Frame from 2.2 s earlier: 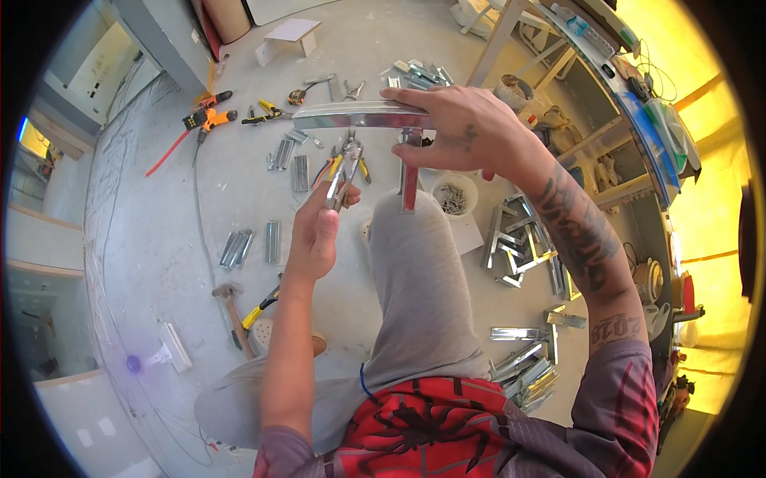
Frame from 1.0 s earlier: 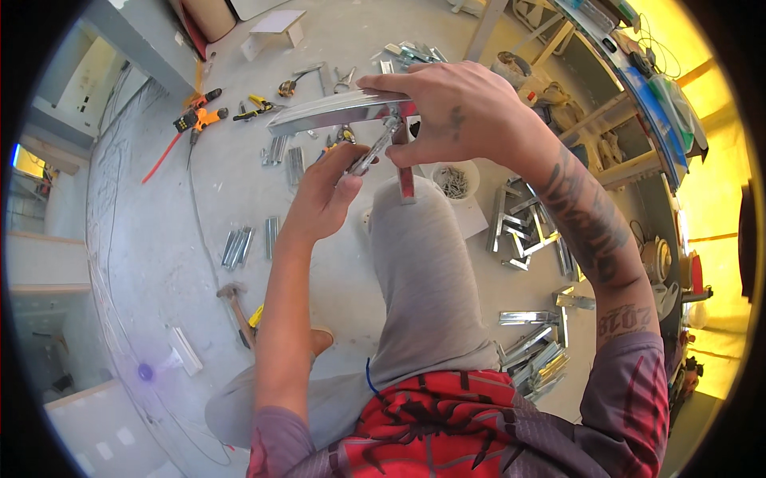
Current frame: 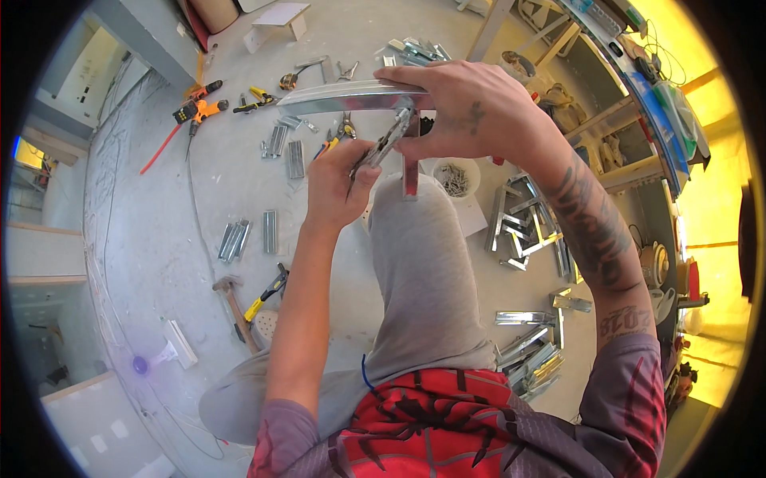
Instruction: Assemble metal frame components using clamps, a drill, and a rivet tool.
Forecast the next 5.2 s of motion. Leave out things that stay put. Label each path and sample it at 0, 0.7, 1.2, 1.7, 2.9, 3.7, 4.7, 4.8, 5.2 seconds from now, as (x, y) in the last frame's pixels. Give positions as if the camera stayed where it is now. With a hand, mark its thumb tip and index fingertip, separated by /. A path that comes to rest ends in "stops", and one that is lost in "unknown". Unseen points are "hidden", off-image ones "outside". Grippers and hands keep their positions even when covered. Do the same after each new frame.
F-shaped metal frame: (373, 102) (357, 96) (256, 163) (312, 229) (307, 237) stops
locking C-clamp pliers: (383, 146) (370, 132) (273, 214) (338, 246) (331, 244) (315, 241) hidden hidden hidden
red power drill: hidden hidden hidden (313, 415) (168, 362) (264, 245) (274, 232) stops
left hand: (383, 159)/(373, 155) (369, 147)/(354, 160) (265, 255)/(248, 246) (317, 405)/(290, 401) (188, 410)/(171, 395) (267, 281)/(258, 252) (279, 263)/(269, 238) stops
right hand: (420, 140)/(393, 72) (395, 120)/(371, 51) (294, 204)/(290, 188) (341, 233)/(334, 231) (328, 234)/(322, 232) (322, 237)/(323, 239) stops

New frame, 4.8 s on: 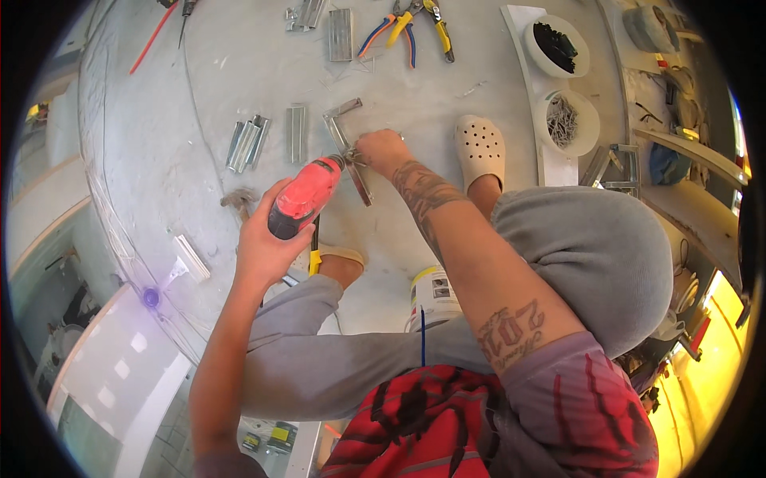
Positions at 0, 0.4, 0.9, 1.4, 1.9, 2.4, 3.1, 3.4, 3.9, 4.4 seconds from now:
red power drill: (305, 196) (305, 196) (302, 193) (239, 231) (231, 414) (282, 380) (339, 339) (357, 325) (357, 325) hidden
black hand riveter with yellow grips: (316, 245) (316, 245) (316, 245) (316, 245) (316, 245) (316, 245) (316, 245) (316, 245) (307, 218) (215, 334)
small silver rivet: hidden hidden hidden hidden hidden hidden hidden hidden (582, 101) (239, 23)
left hand: (310, 225)/(292, 179) (309, 225)/(291, 177) (306, 216)/(288, 181) (245, 258)/(237, 210) (261, 413)/(245, 393) (361, 346)/(347, 341) (245, 330)/(236, 322) (196, 259)/(187, 244) (285, 218)/(281, 207) (241, 265)/(230, 240)
right hand: (367, 150)/(367, 149) (366, 150)/(368, 150) (366, 152)/(368, 151) (370, 148)/(370, 147) (373, 115)/(377, 102) (596, 3)/outside (590, 119)/(589, 115) (563, 113)/(563, 110) (582, 93)/(582, 91) (266, 42)/(277, 6)

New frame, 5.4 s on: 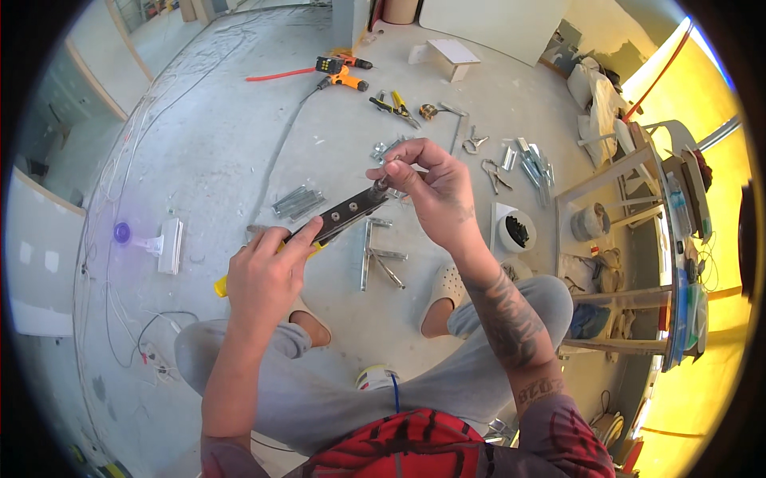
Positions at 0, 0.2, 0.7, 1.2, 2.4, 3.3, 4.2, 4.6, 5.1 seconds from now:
black hand riveter with yellow grips: (326, 225) (326, 226) (331, 223) (348, 261) (360, 276) stops
small silver rivet: (384, 176) (382, 177) (334, 148) hidden hidden hidden hidden hidden hidden
left hand: (305, 248)/(317, 218) (304, 248)/(314, 220) (304, 240)/(288, 229) (344, 299)/(341, 278) (367, 301)/(361, 303) (358, 302)/(347, 291) (362, 310)/(359, 310) (357, 306)/(356, 309) (359, 292)/(353, 291)
right hand: (392, 161)/(389, 157) (389, 164)/(385, 161) (331, 253)/(302, 207) (336, 246)/(345, 251) (352, 271)/(350, 285) (362, 266)/(348, 278) (362, 263)/(349, 272) (345, 268)/(348, 278) (361, 262)/(346, 273)

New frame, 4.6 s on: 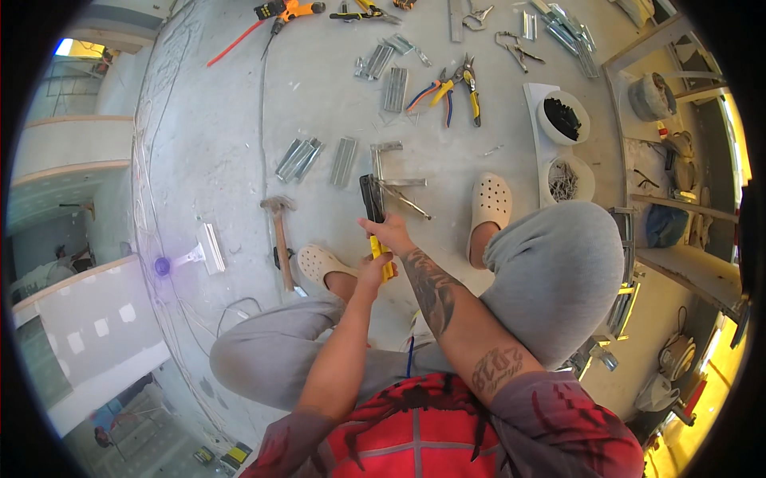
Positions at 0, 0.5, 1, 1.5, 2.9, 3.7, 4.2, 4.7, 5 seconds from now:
F-shaped metal frame: (379, 174) (379, 174) (379, 174) (379, 174) (380, 176) (401, 191) (400, 163) (301, 156) (313, 196)
locking C-clamp pliers: (408, 202) (408, 202) (408, 202) (408, 202) (402, 195) (413, 215) (388, 263) (254, 213) (268, 228)
black hand riveter with yellow grips: (376, 216) (372, 220) (376, 215) (300, 232) (318, 245) stops
left hand: (389, 251)/(390, 253) (377, 243)/(375, 240) (387, 244)/(385, 240) (274, 260)/(289, 250) (409, 213)/(424, 216) (410, 207)/(426, 214) (396, 254)/(402, 262) (287, 240)/(282, 202) (302, 270)/(303, 229)
right hand: (360, 216)/(371, 222) (380, 200)/(368, 216) (361, 217)/(379, 219) (342, 224)/(345, 235) (406, 210)/(416, 205) (421, 224)/(430, 222) (418, 164)/(418, 161) (349, 182)/(313, 152) (371, 245)/(338, 192)

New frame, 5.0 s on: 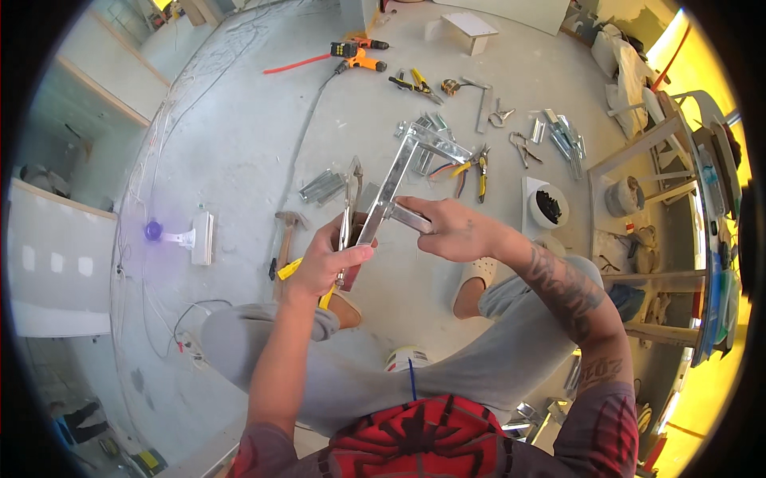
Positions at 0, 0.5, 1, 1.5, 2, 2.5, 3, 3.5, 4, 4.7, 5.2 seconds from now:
F-shaped metal frame: (389, 197) (380, 201) (656, 240) (575, 310) (570, 289) (566, 285) (569, 277) (567, 283) (567, 283) hidden hidden
locking C-clamp pliers: (351, 206) (357, 216) (303, 210) (323, 230) (325, 240) (335, 251) (335, 255) (342, 259) (381, 307) (385, 322) (385, 322)
short metal channel piece: (366, 202) (366, 202) (366, 202) (366, 202) (366, 202) (366, 202) (366, 202) (366, 202) (366, 202) (368, 197) (396, 186)
left hand: (368, 246)/(369, 221) (366, 257)/(371, 232) (307, 206)/(318, 202) (321, 230)/(329, 227) (323, 239)/(326, 238) (329, 245)/(335, 250) (328, 251)/(332, 259) (338, 267)/(336, 270) (383, 326)/(370, 322) (366, 217)/(351, 205) (402, 198)/(411, 192)
right hand: (430, 240)/(406, 202) (430, 238)/(399, 198) (671, 265)/(677, 245) (578, 317)/(580, 309) (570, 312)/(571, 310) (520, 366)/(518, 368) (536, 298)/(540, 288) (514, 359)/(514, 363) (512, 394)/(505, 393) (522, 404)/(513, 402) (613, 299)/(597, 303)

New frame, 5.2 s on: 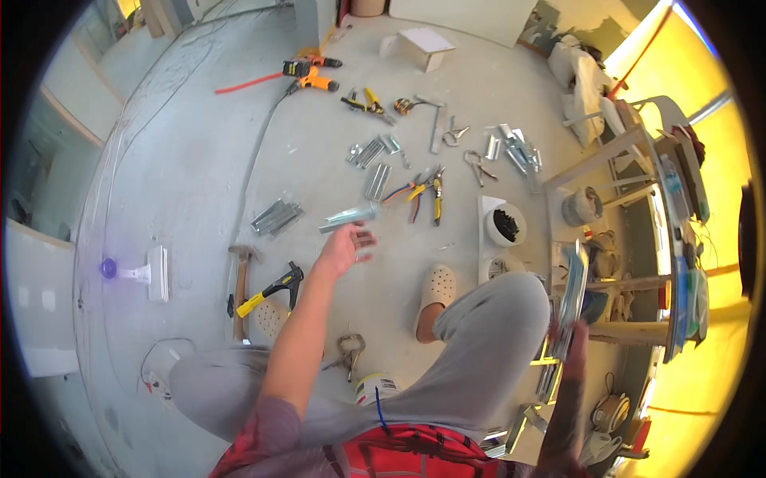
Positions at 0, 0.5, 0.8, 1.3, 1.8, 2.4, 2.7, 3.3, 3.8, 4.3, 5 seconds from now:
short metal channel piece: (349, 217) (351, 187) (354, 191) (364, 171) (370, 177) (262, 189) (263, 166) (340, 299) (353, 302) (350, 277) (446, 239)
short metal channel piece: (377, 182) (377, 182) (377, 182) (377, 182) (379, 178) (302, 225) stops
L-shaped metal frame: (572, 293) (517, 96) (549, 110) (542, 109) (543, 114) (479, 100) (397, 129) (314, 216) (304, 246) (317, 245) (391, 197)
left hand: (356, 230)/(366, 223) (315, 219)/(320, 215) (347, 207)/(337, 200) (368, 192)/(355, 181) (378, 198)/(358, 187) (274, 208)/(262, 201) (247, 196)/(272, 179) (311, 287)/(359, 274) (322, 279)/(369, 284) (339, 287)/(349, 271) (460, 280)/(424, 228)
right hand: (577, 315)/(562, 320) (518, 112)/(508, 113) (542, 128)/(534, 130) (545, 139)/(533, 134) (545, 140)/(531, 135) (485, 146)/(479, 133) (433, 175)/(431, 148) (387, 258)/(340, 211) (374, 276)/(326, 232) (395, 271)/(341, 230) (499, 246)/(430, 180)

